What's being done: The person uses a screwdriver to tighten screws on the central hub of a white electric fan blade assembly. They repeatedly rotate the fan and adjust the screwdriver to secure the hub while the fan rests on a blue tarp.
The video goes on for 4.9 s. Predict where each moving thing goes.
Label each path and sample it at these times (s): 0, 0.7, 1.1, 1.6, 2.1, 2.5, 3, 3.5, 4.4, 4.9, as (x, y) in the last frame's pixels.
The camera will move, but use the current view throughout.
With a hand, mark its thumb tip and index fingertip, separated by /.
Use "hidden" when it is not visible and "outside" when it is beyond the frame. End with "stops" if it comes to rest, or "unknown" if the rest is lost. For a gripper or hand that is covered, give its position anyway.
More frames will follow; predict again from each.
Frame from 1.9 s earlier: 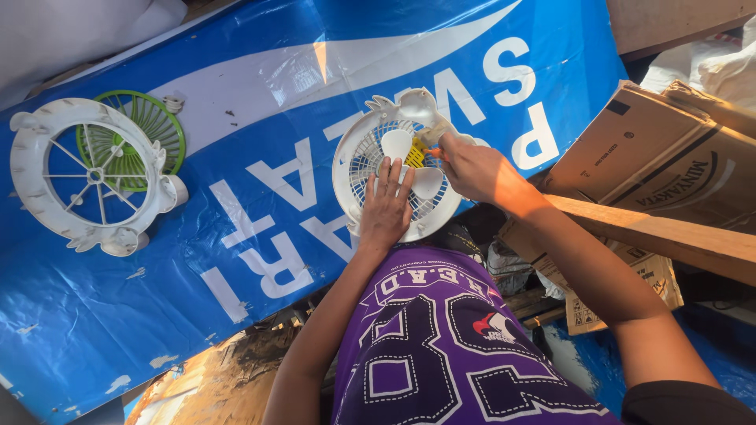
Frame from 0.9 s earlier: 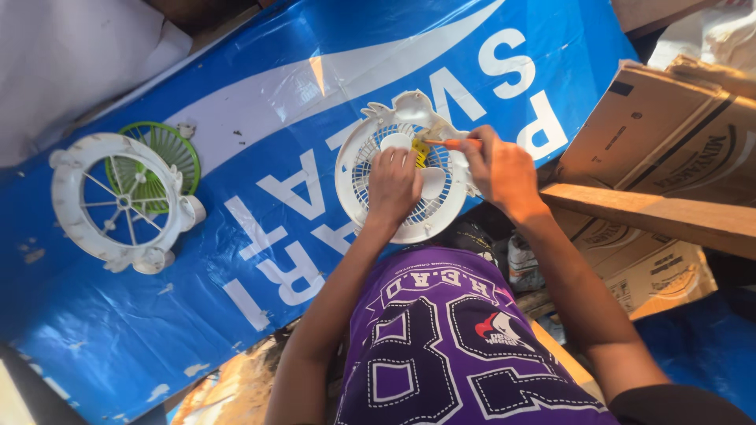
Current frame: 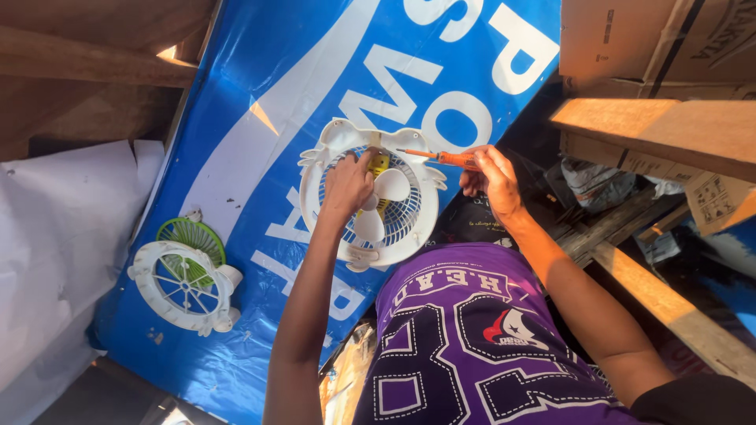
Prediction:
white fan housing with blades and yellow motor: (370, 197) (359, 210) (356, 208) (351, 202) (351, 206) (351, 209) (354, 210) (355, 209) stops
orange screwdriver: (446, 158) (443, 149) (427, 160) (387, 177) (367, 177) (361, 178) (361, 177) (363, 181) (357, 189) (354, 190)
left hand: (367, 172)/(374, 149) (366, 187)/(374, 168) (384, 197)/(362, 170) (384, 205)/(357, 170) (384, 207)/(358, 175) (384, 209)/(358, 176) (387, 210)/(360, 177) (388, 209)/(362, 176) (388, 207)/(365, 180) (389, 211)/(368, 183)
right hand: (481, 152)/(465, 158) (479, 142)/(465, 146) (436, 173)/(435, 155) (395, 188)/(389, 171) (375, 188)/(370, 174) (367, 187)/(361, 171) (368, 186)/(362, 169) (369, 191)/(364, 174) (363, 203)/(362, 181) (370, 200)/(363, 183)

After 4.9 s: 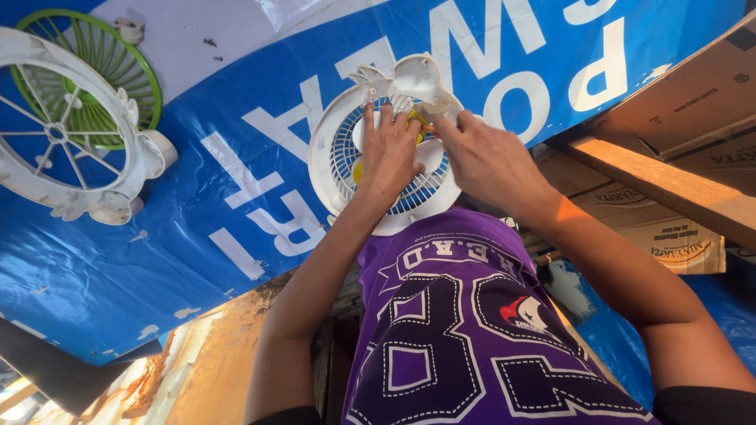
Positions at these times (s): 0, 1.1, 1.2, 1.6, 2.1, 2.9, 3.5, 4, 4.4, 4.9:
left hand: (421, 168)/(415, 127) (427, 166)/(419, 127) (426, 166)/(419, 127) (423, 171)/(416, 124) (414, 178)/(428, 157) (414, 180)/(431, 153) (417, 177)/(431, 153) (418, 179)/(429, 147) stops
right hand: (447, 149)/(446, 126) (441, 148)/(465, 144) (445, 153)/(456, 132) (449, 158)/(454, 127) (443, 157)/(456, 128) (441, 152)/(464, 113) (449, 143)/(463, 130) (447, 148)/(461, 134) (446, 143)/(454, 129) (445, 146)/(454, 129)

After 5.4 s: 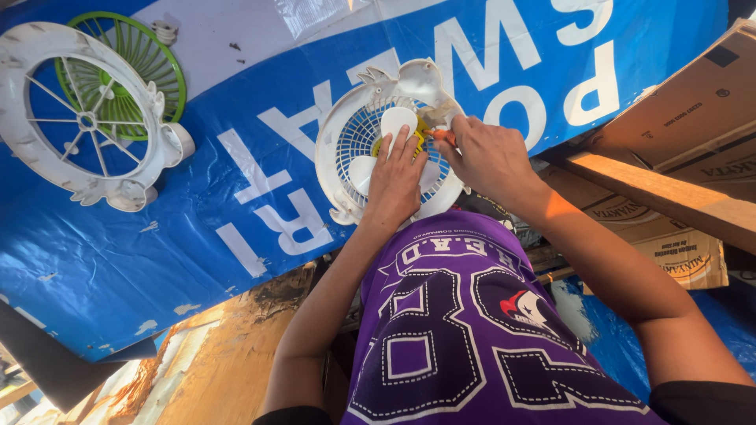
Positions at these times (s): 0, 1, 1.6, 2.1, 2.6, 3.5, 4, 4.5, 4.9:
right hand: (436, 144)/(462, 139) (440, 147)/(449, 132) (436, 139)/(455, 138) (433, 139)/(450, 134) (438, 146)/(457, 136) (436, 146)/(444, 131) (439, 145)/(439, 123) (439, 144)/(434, 115) (435, 132)/(454, 129)

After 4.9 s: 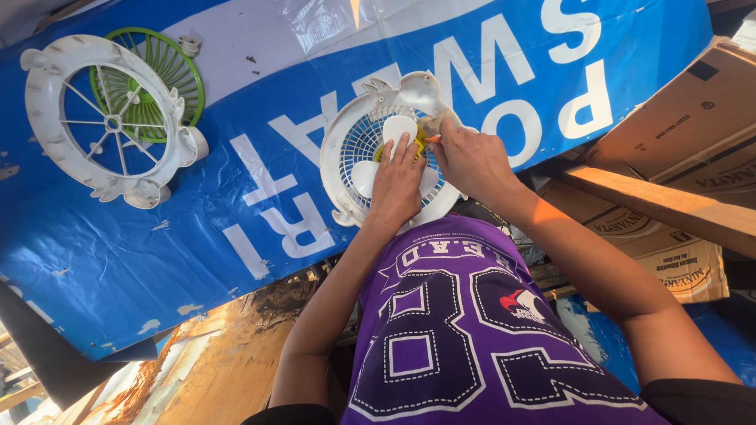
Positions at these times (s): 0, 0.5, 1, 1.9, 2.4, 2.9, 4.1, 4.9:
right hand: (434, 144)/(452, 143) (434, 146)/(457, 144) (436, 156)/(444, 129) (428, 146)/(437, 135) (429, 142)/(442, 136) (433, 140)/(447, 132) (435, 138)/(455, 136) (434, 141)/(456, 137)

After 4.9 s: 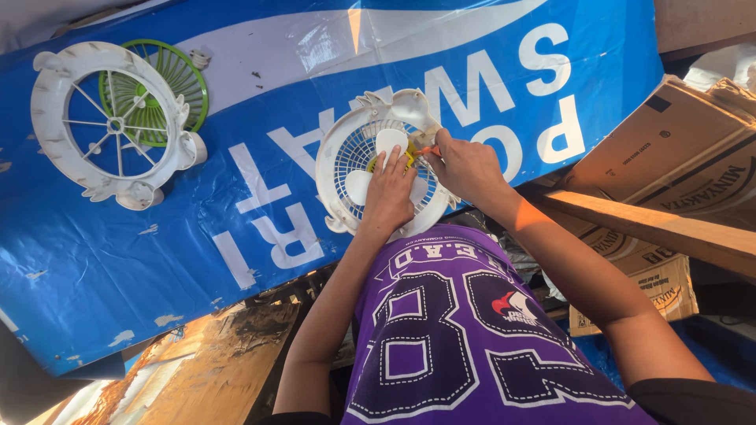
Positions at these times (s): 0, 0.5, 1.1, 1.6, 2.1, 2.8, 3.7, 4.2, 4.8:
white fan housing with blades and yellow motor: (384, 166) (385, 167) (384, 165) (384, 165) (384, 166) (388, 170) (399, 153) (400, 149) (405, 153)
orange screwdriver: (430, 150) (427, 150) (423, 150) (428, 150) (430, 150) (492, 138) (502, 133) (484, 119) (481, 130)
left hand: (403, 197)/(413, 172) (402, 195)/(414, 172) (402, 195)/(413, 169) (402, 196)/(414, 171) (402, 196)/(414, 171) (353, 183)/(332, 152) (332, 173)/(335, 170) (345, 169)/(325, 149) (372, 175)/(340, 145)
right hand: (425, 154)/(445, 151) (424, 152)/(443, 150) (427, 159)/(433, 148) (426, 159)/(439, 139) (423, 150)/(442, 152) (499, 157)/(492, 143) (492, 157)/(489, 141) (477, 144)/(471, 128) (474, 144)/(485, 129)

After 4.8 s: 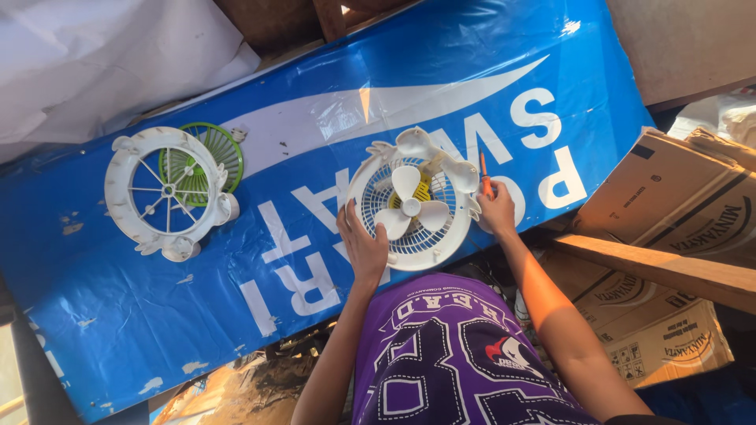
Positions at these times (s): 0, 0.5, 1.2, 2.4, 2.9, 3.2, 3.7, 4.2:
orange screwdriver: (486, 182) (485, 181) (422, 215) (428, 217) (501, 180) (488, 187) stops
left hand: (380, 226)/(351, 200) (381, 225)/(358, 206) (425, 228)/(425, 215) (416, 233)/(418, 219) (381, 213)/(383, 201) (303, 181)/(301, 171) (280, 158)/(279, 152) (329, 163)/(326, 160)
right hand: (479, 194)/(489, 181) (492, 200)/(486, 187) (435, 236)/(424, 222) (435, 231)/(427, 220) (498, 192)/(501, 185) (484, 198)/(493, 188) (483, 200)/(495, 192) (509, 182)/(511, 176)

